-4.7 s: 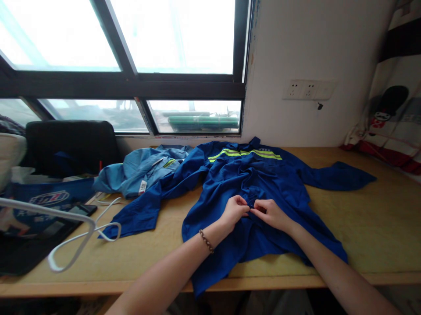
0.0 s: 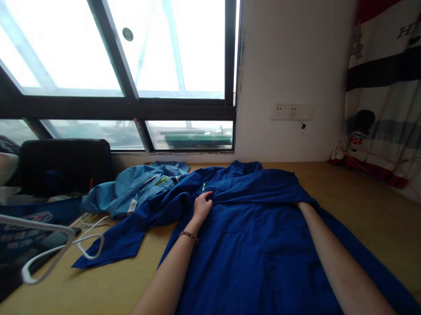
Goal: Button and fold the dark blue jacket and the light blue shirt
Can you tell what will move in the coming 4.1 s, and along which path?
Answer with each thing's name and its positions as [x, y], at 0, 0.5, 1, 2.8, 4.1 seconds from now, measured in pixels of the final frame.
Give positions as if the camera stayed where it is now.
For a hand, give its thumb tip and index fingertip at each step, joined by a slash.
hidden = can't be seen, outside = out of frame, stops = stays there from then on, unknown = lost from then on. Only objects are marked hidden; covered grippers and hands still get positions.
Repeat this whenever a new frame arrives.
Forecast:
left hand: [208, 200]/[212, 191] [207, 200]/[208, 188] [207, 198]/[207, 189] [232, 166]/[231, 168] [208, 205]/[219, 198]

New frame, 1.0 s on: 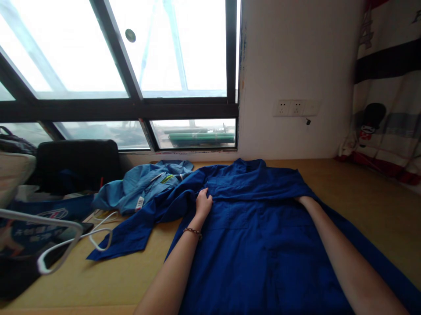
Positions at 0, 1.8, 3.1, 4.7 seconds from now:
dark blue jacket: [263, 232] [264, 231] [268, 233] [254, 207]
left hand: [211, 196]/[211, 187] [235, 164]/[233, 166] [212, 203]/[223, 196] unknown
right hand: [285, 188]/[286, 183] [262, 192]/[261, 187] [318, 189]/[318, 181] [313, 140]/[314, 136]

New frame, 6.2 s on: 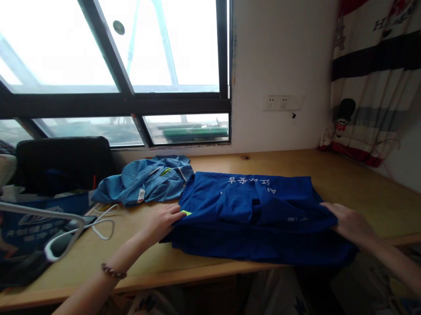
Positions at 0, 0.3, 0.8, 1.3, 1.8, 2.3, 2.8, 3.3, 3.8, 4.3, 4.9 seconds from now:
dark blue jacket: [257, 214] [256, 215] [261, 226] [260, 220] [258, 212] stops
left hand: [177, 218]/[187, 216] [177, 228]/[189, 222] [178, 243]/[190, 234] [184, 234]/[192, 226] [186, 228]/[194, 223] [235, 241]/[238, 235] [246, 231]/[237, 232] [238, 223]/[234, 231] [229, 217]/[231, 201] [237, 205]/[237, 206] [230, 203]/[229, 199]

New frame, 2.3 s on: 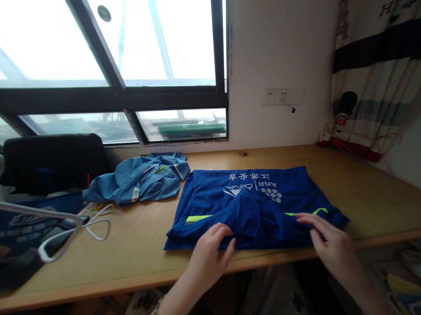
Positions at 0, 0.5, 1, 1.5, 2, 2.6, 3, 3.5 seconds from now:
left hand: [231, 241]/[234, 234] [243, 230]/[233, 231] [235, 223]/[231, 231] [225, 216]/[227, 200] [233, 204]/[234, 204] [226, 201]/[226, 197] [242, 216]/[247, 201] [236, 223]/[248, 209]
right hand: [314, 228]/[298, 219] [280, 221]/[282, 213] [303, 206]/[300, 202] [279, 208]/[278, 199] [279, 199]/[277, 200] [284, 196]/[281, 197] [268, 211]/[262, 203] [278, 205]/[281, 201]

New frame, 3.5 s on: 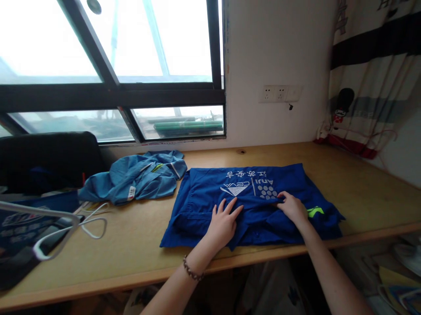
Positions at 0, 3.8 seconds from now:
dark blue jacket: [250, 204] [299, 187]
light blue shirt: [137, 178] [181, 191]
left hand: [233, 220]/[244, 206] [189, 183]/[177, 176]
right hand: [274, 202]/[278, 198] [266, 175]/[266, 172]

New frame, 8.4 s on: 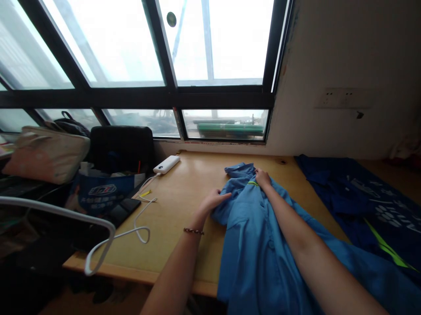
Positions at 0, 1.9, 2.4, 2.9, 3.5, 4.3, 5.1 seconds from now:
light blue shirt: [270, 249] [267, 246] [274, 249] [270, 249] [263, 243] [266, 241] [272, 238]
left hand: [229, 193]/[225, 196] [196, 186]/[187, 183] [250, 208]/[249, 196] [248, 206]/[247, 195] [247, 204]/[244, 191] [247, 206]/[242, 189] [260, 190]/[252, 186]
right hand: [256, 173]/[253, 171] [304, 267]/[302, 250] [377, 275]/[367, 259] outside/[366, 304] [288, 191]/[289, 193] [266, 196]/[272, 187] [277, 191]/[285, 186]

